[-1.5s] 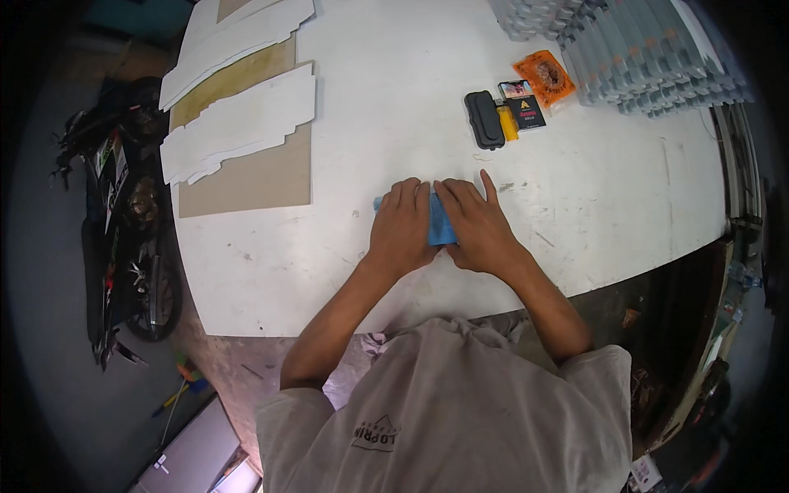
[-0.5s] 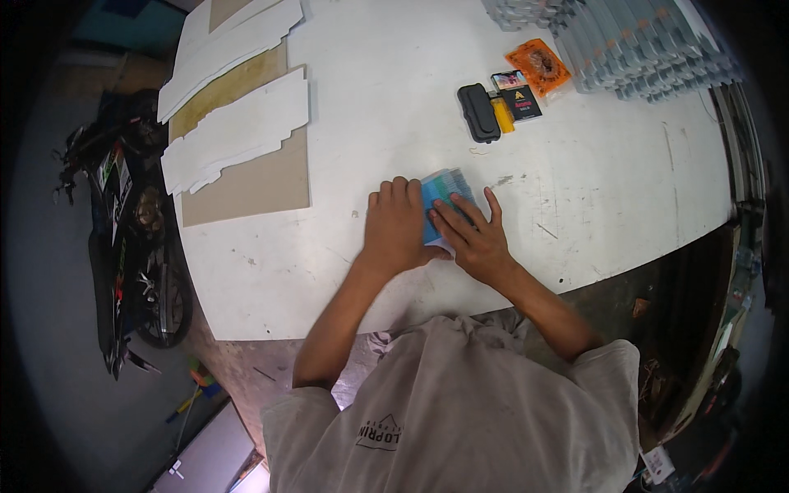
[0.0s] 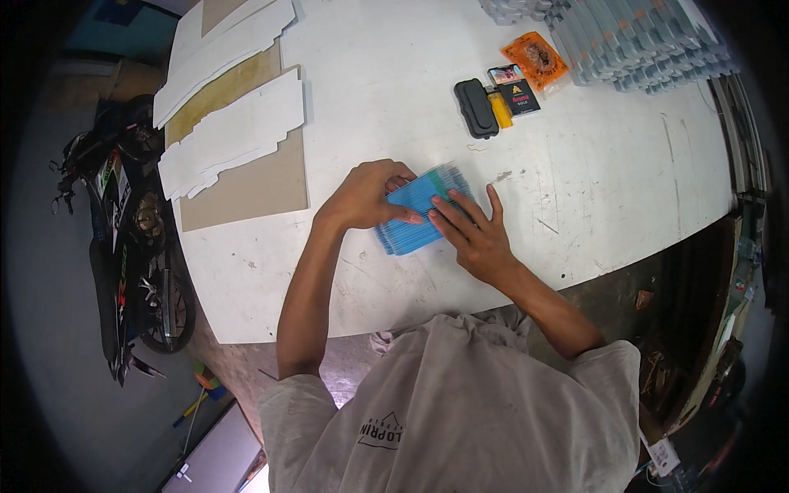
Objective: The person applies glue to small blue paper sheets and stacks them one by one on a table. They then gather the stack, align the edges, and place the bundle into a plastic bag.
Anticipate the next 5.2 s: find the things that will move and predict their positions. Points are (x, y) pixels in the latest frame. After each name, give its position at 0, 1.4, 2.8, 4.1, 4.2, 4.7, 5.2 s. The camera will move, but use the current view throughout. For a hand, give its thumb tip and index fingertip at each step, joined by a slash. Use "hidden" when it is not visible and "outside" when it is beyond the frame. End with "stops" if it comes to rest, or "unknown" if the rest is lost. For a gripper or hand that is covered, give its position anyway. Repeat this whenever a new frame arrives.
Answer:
stack of flat blue paper cartons: (422, 211) (421, 209) (454, 211) (442, 221) (438, 223) (435, 230) (438, 233)
left hand: (417, 224)/(409, 180) (411, 208)/(404, 189) (459, 231)/(433, 205) (438, 246)/(403, 192) (436, 246)/(387, 198) (433, 264)/(373, 203) (421, 257)/(385, 206)
right hand: (455, 233)/(433, 213) (445, 229)/(434, 215) (461, 241)/(460, 226) (459, 242)/(456, 188) (459, 242)/(458, 190) (463, 251)/(479, 177) (463, 253)/(463, 190)

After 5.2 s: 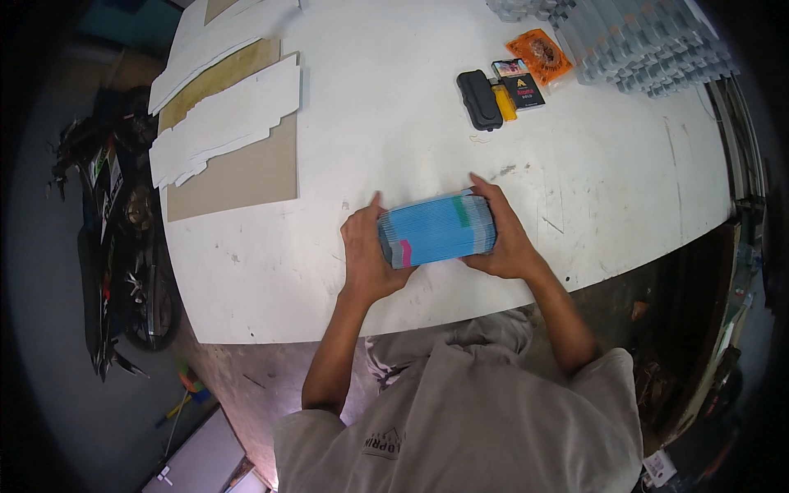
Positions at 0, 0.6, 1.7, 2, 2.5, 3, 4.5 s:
stack of flat blue paper cartons: (436, 229) (443, 219) (394, 212) (379, 228) (381, 233) (431, 203) (441, 220)
orange plastic bag of rubber bands: (539, 57) (539, 57) (549, 54) (553, 44) (516, 65) (521, 128) (514, 192)
left hand: (417, 256)/(380, 197) (415, 244)/(409, 192) (417, 259)/(390, 194) (381, 273)/(373, 193) (371, 266)/(375, 213) (416, 245)/(424, 156) (415, 245)/(445, 163)
right hand: (463, 252)/(465, 183) (464, 235)/(452, 188) (562, 68)/(560, 70) (562, 48)/(573, 54) (526, 79)/(527, 78) (549, 118)/(556, 117) (530, 202)/(532, 180)

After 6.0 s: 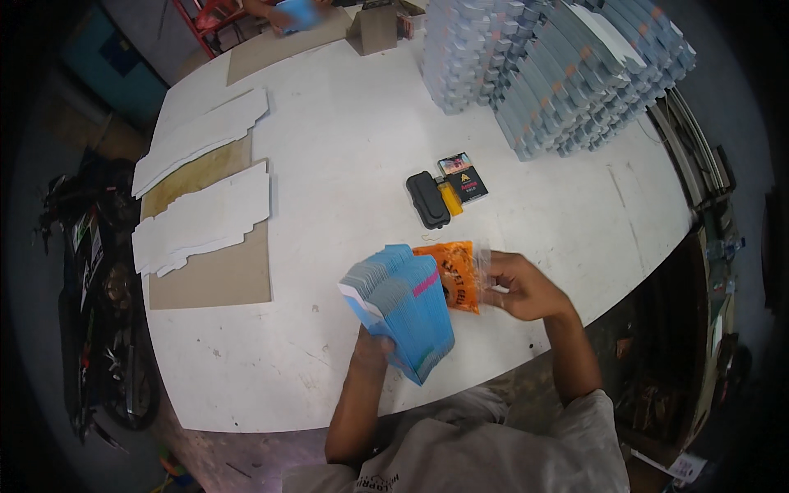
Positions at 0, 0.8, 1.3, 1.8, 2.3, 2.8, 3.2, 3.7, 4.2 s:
stack of flat blue paper cartons: (401, 308) (389, 298) (392, 296) (392, 297) (398, 302) (408, 311) (413, 310) (388, 288) (420, 288)
orange plastic bag of rubber bands: (454, 275) (488, 146) (484, 153) stops
thin yellow rubber band: hidden hidden hidden (506, 217) (474, 319) (459, 310) (426, 343) (398, 319) hidden
left hand: (400, 344)/(406, 273) (376, 325)/(380, 271) (378, 319)/(384, 267) (383, 322)/(386, 280) (419, 338)/(391, 286) (431, 351)/(405, 299) (429, 342)/(405, 294) (396, 302)/(387, 276) (427, 321)/(403, 277)
right hand: (473, 300)/(469, 284) (508, 171)/(509, 162) (503, 201)/(504, 194) (510, 227)/(513, 224) (472, 327)/(476, 314) (446, 359)/(449, 262) (421, 357)/(418, 274) (418, 350)/(427, 283) (467, 317)/(486, 263)

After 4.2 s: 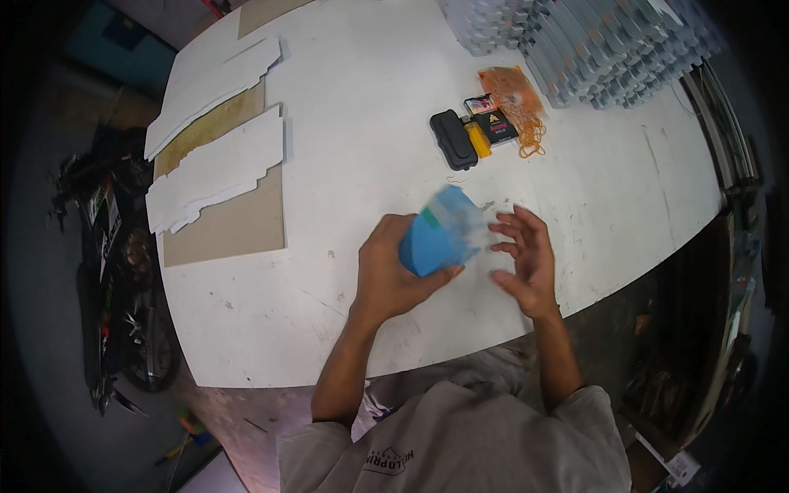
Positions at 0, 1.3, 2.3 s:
stack of flat blue paper cartons: (441, 232) (444, 259) (444, 252)
left hand: (449, 270)/(423, 221) (352, 310)/(347, 222) (456, 272)/(428, 225)
right hand: (492, 268)/(514, 210) (549, 258)/(515, 199) (449, 284)/(451, 280)

